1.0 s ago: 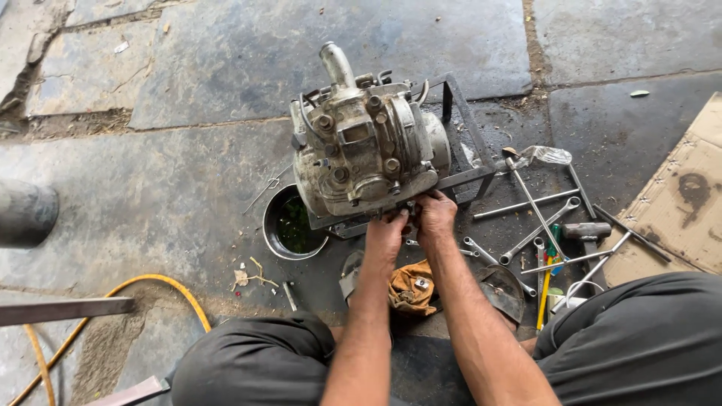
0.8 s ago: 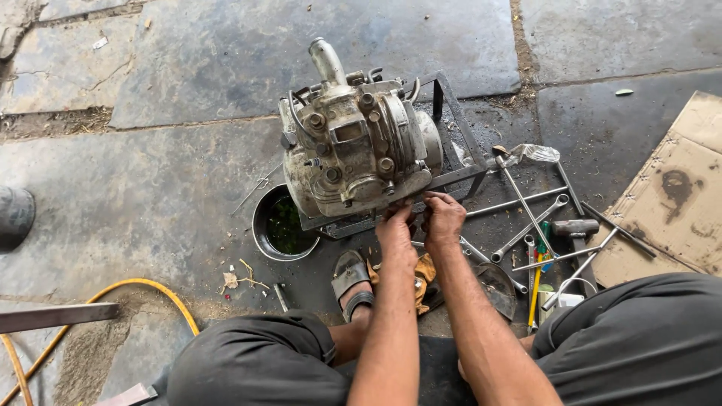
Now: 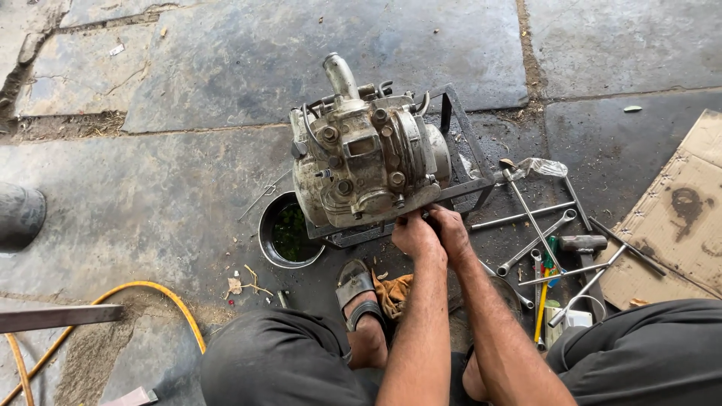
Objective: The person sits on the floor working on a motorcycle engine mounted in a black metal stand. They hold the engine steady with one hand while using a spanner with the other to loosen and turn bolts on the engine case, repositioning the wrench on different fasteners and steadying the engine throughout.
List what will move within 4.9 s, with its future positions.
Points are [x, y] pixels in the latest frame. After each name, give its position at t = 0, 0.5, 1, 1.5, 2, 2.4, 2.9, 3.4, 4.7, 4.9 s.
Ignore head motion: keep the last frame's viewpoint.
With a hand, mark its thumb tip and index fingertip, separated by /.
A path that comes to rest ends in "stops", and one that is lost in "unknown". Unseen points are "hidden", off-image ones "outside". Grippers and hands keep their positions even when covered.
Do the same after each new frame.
silver ring spanner: [461, 263] [461, 263] [461, 263] [461, 263] [461, 263] [461, 263] [461, 263] [461, 263] [438, 233] [454, 239]
left hand: [413, 200]/[414, 200] [387, 233]/[390, 233] [395, 228]/[399, 230] [392, 222]/[395, 223] [390, 219]/[393, 219] [389, 218]/[392, 220] [395, 221]/[398, 224] [398, 225]/[402, 227] [391, 215]/[393, 216] [394, 216]/[395, 213]
right hand: [434, 211]/[417, 209] [408, 197]/[407, 203] [416, 203]/[416, 201] [413, 198]/[412, 204] [412, 195]/[411, 198] [413, 194]/[414, 196] [420, 202]/[423, 207] [414, 210]/[419, 205] [444, 252]/[447, 252] [457, 252]/[456, 246]

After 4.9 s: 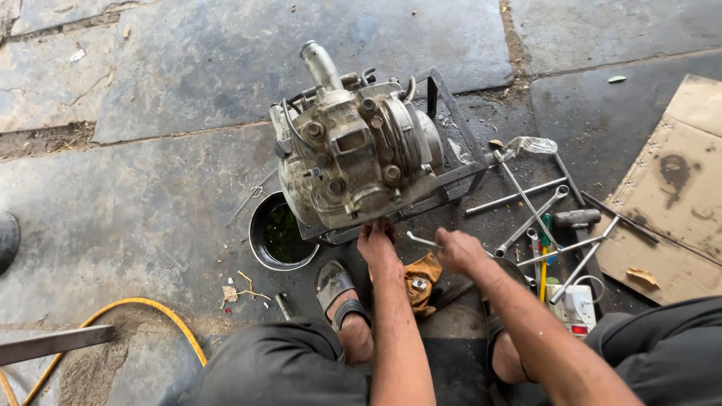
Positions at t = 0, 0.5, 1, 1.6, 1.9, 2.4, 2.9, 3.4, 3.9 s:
silver ring spanner: [438, 246] [471, 272] [470, 264] [473, 289] [481, 273] [483, 274] [448, 251] [452, 264] [470, 278]
left hand: [378, 218]/[378, 214] [395, 208]/[397, 208] [397, 211]/[396, 210] [410, 214]/[403, 206] [407, 214]/[402, 206] [408, 215]/[404, 208] [418, 217]/[413, 213] [407, 210]/[402, 216] [408, 208]/[408, 215]
right hand: [444, 247]/[443, 241] [461, 236]/[453, 224] [459, 232]/[451, 218] [448, 243]/[428, 210] [455, 241]/[430, 211] [454, 247]/[428, 217] [434, 239]/[434, 237] [439, 259]/[448, 257] [452, 269]/[462, 266]

